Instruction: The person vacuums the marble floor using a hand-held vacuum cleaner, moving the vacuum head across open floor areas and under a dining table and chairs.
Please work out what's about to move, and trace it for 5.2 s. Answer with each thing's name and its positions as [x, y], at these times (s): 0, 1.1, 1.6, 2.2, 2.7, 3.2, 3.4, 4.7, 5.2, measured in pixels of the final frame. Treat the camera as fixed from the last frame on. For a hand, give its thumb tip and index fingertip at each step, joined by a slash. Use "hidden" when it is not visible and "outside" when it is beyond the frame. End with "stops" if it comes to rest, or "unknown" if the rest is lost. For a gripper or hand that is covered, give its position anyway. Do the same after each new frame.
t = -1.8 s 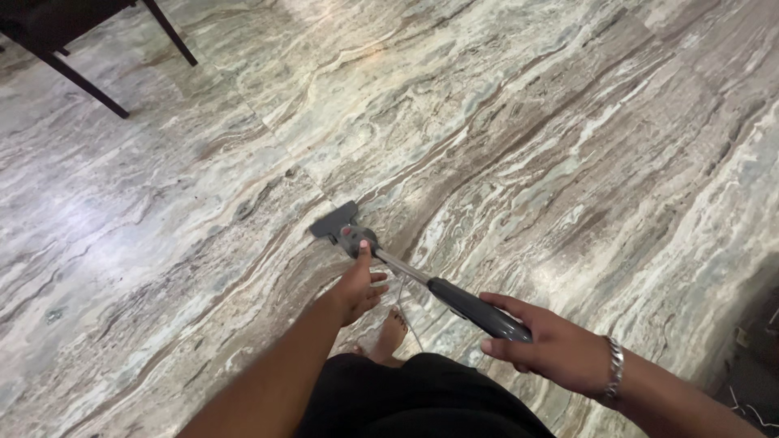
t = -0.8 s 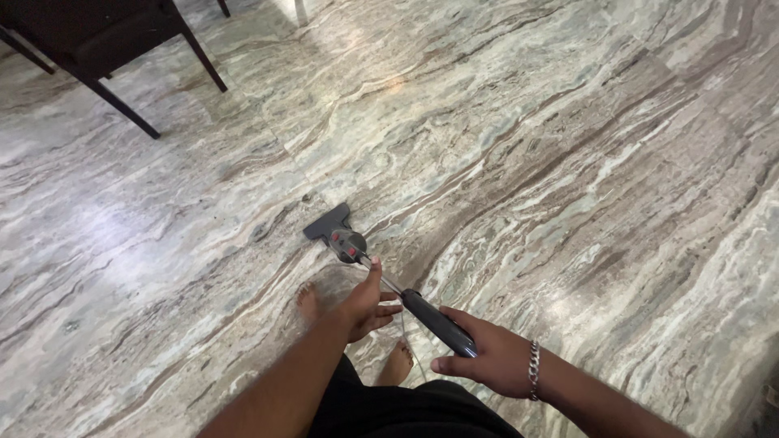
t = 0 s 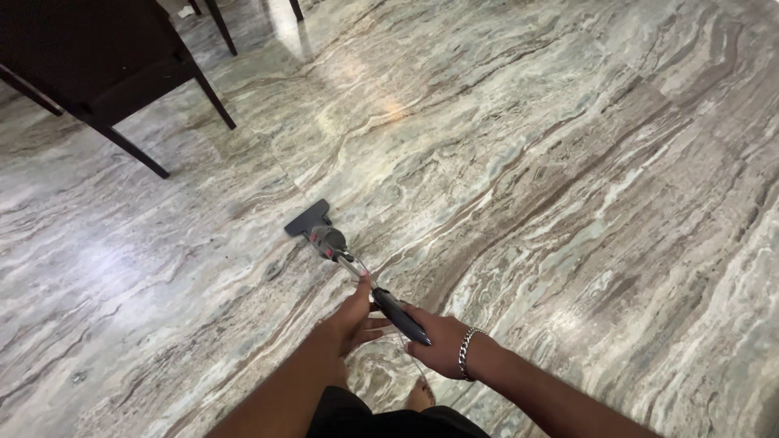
grey corded stick vacuum cleaner: [353, 268] [398, 298] [384, 288] [357, 264] [315, 229] [318, 231] [321, 236] [305, 236] [289, 195]
left hand: [364, 274]/[388, 298] [363, 271]/[373, 284] [358, 262]/[369, 278] [349, 250]/[363, 268] [334, 236]/[359, 264] [320, 230]/[343, 250] [322, 233]/[341, 251] [305, 232]/[322, 249] [300, 202]/[323, 220]
right hand: [409, 349]/[406, 305] [476, 380]/[469, 332] [453, 372]/[446, 320] [410, 347]/[409, 296] [357, 316]/[360, 265] [353, 301]/[358, 256] [364, 303]/[372, 259] [355, 303]/[361, 257] [352, 263]/[348, 220]

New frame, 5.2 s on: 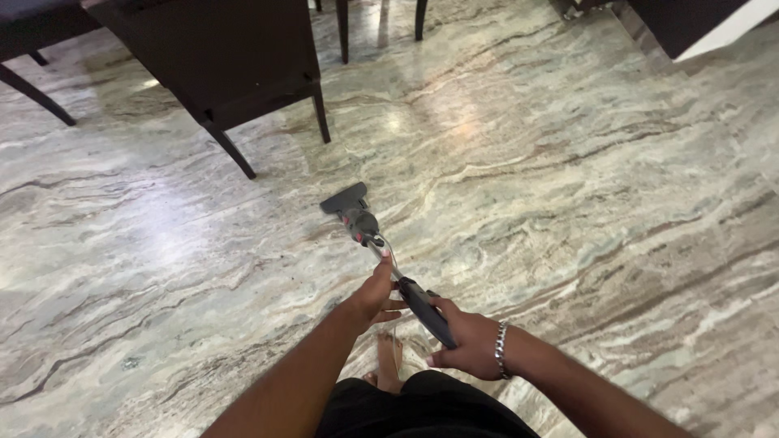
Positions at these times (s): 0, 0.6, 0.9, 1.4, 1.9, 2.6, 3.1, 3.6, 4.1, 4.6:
grey corded stick vacuum cleaner: [382, 257] [370, 192] [360, 169] [348, 145] [330, 105] [290, 46] [292, 4] outside outside outside
left hand: [385, 253]/[398, 272] [396, 226]/[400, 234] [375, 205]/[377, 209] [358, 184]/[343, 184] [349, 145]/[319, 124] [282, 86]/[278, 63] [273, 41]/[279, 25] [285, 24]/[292, 16] outside outside
right hand: [430, 364]/[435, 301] [394, 251]/[394, 241] [412, 197]/[413, 200] [381, 168]/[387, 177] [342, 125]/[345, 142] [307, 65]/[304, 91] [314, 40]/[311, 65] [331, 30]/[325, 54] [329, 14]/[322, 38] outside/[294, 13]

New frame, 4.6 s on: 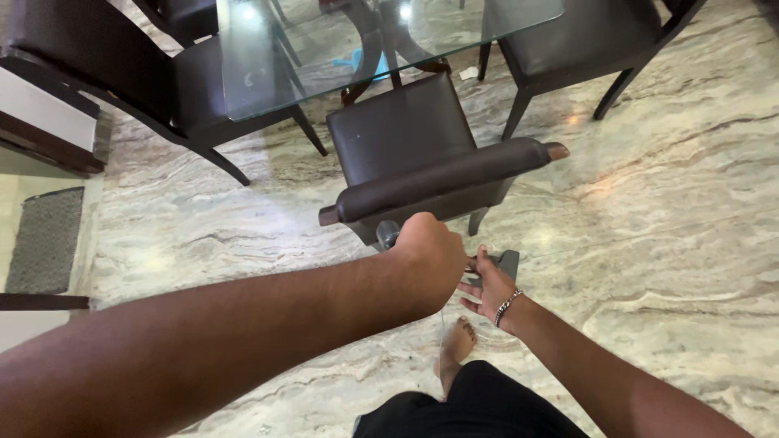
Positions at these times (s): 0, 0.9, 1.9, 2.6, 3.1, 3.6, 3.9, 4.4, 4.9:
grey corded stick vacuum cleaner: [471, 263] [447, 88] [458, 42] [455, 93] [437, 128] [415, 198] [397, 227] [384, 219] [372, 241]
left hand: [421, 291]/[430, 280] [415, 78]/[414, 81] [392, 47]/[409, 51] [412, 75]/[415, 77] [404, 100]/[409, 101] [384, 158]/[392, 160] [363, 180]/[373, 182] [343, 181]/[367, 175] [323, 205]/[356, 207]
right hand: [484, 248]/[460, 260] [474, 136]/[450, 155] [477, 94]/[443, 90] [476, 149]/[452, 147] [467, 187]/[442, 175] [454, 235]/[440, 225] [437, 252]/[427, 237] [428, 253]/[421, 233] [422, 262]/[419, 236]

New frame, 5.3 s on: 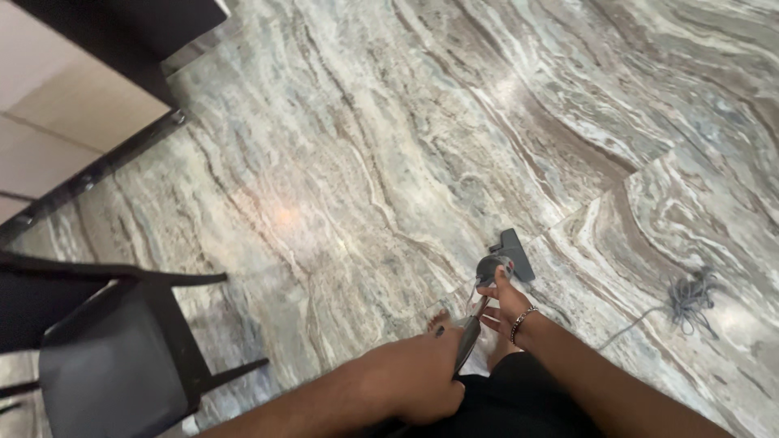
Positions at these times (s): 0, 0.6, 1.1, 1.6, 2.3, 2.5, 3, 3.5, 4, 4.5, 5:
grey corded stick vacuum cleaner: [480, 310] [517, 284] [521, 274] [540, 289] [540, 276] [544, 269] [539, 255] [556, 264] [577, 234] [570, 193] [609, 171]
left hand: [456, 388]/[451, 346] [487, 358]/[484, 306] [524, 335]/[496, 299] [549, 354]/[529, 311] [521, 351]/[495, 290] [528, 343]/[491, 283] [526, 326]/[491, 278] [545, 317]/[521, 285] [571, 286]/[554, 257] [546, 259]/[526, 233] [574, 254]/[564, 220]
right hand: [500, 268]/[481, 286] [530, 254]/[502, 266] [539, 244]/[510, 255] [539, 246]/[510, 265] [541, 244]/[512, 259] [548, 245]/[518, 257] [549, 251]/[522, 251] [553, 240]/[523, 250] [568, 213]/[533, 229] [569, 180]/[547, 205] [595, 195]/[555, 218]

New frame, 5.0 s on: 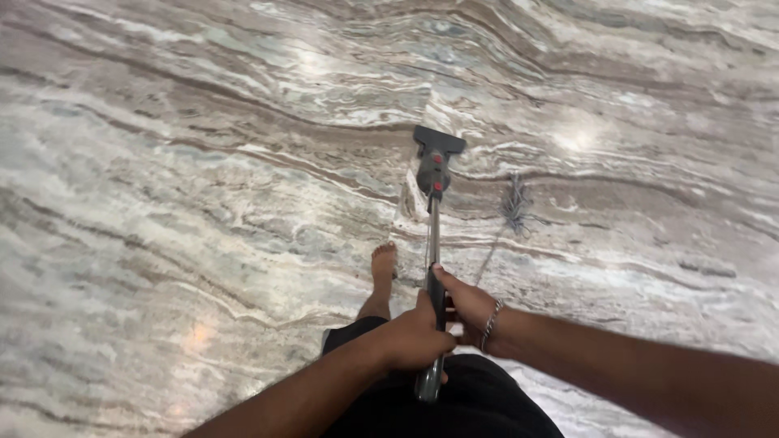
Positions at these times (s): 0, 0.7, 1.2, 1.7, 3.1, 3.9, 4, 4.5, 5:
grey corded stick vacuum cleaner: [435, 246] [469, 205] [501, 174] [488, 176] [542, 182] [541, 291] [537, 284] [478, 190] [469, 129]
left hand: [452, 343]/[431, 300] [493, 273]/[462, 236] [480, 164]/[457, 161] [480, 176]/[456, 171] [501, 167]/[477, 163] [492, 234]/[476, 243] [487, 228]/[473, 235] [462, 187]/[454, 191] [467, 131]/[457, 132]
right hand: [439, 268]/[425, 295] [508, 256]/[455, 280] [502, 227]/[492, 257] [472, 231]/[473, 252] [537, 235]/[535, 261] [520, 301]/[514, 325] [508, 295]/[504, 322] [457, 238]/[442, 254] [450, 187]/[452, 206]

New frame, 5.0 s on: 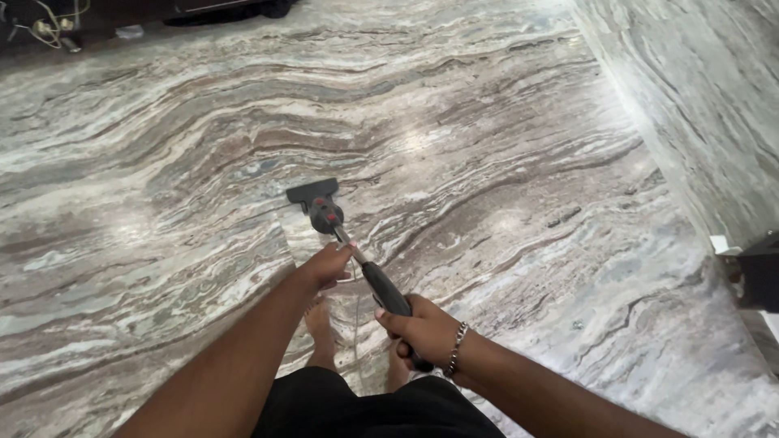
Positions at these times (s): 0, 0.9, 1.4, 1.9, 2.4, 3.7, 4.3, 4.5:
grey corded stick vacuum cleaner: [358, 255] [331, 267] [321, 257] [320, 250] [323, 210] [309, 161] [310, 139] [310, 129]
left hand: [351, 244]/[343, 248] [341, 266]/[334, 267] [341, 267]/[330, 266] [339, 256]/[333, 260] [348, 230]/[338, 221] [337, 185]/[334, 196] [335, 165]/[330, 172] [330, 159]/[324, 166]
right hand: [378, 312]/[389, 323] [347, 340]/[356, 335] [348, 325]/[366, 338] [342, 325]/[357, 332] [333, 280]/[353, 292] [316, 230]/[336, 232] [334, 202]/[343, 210] [330, 188]/[339, 193]

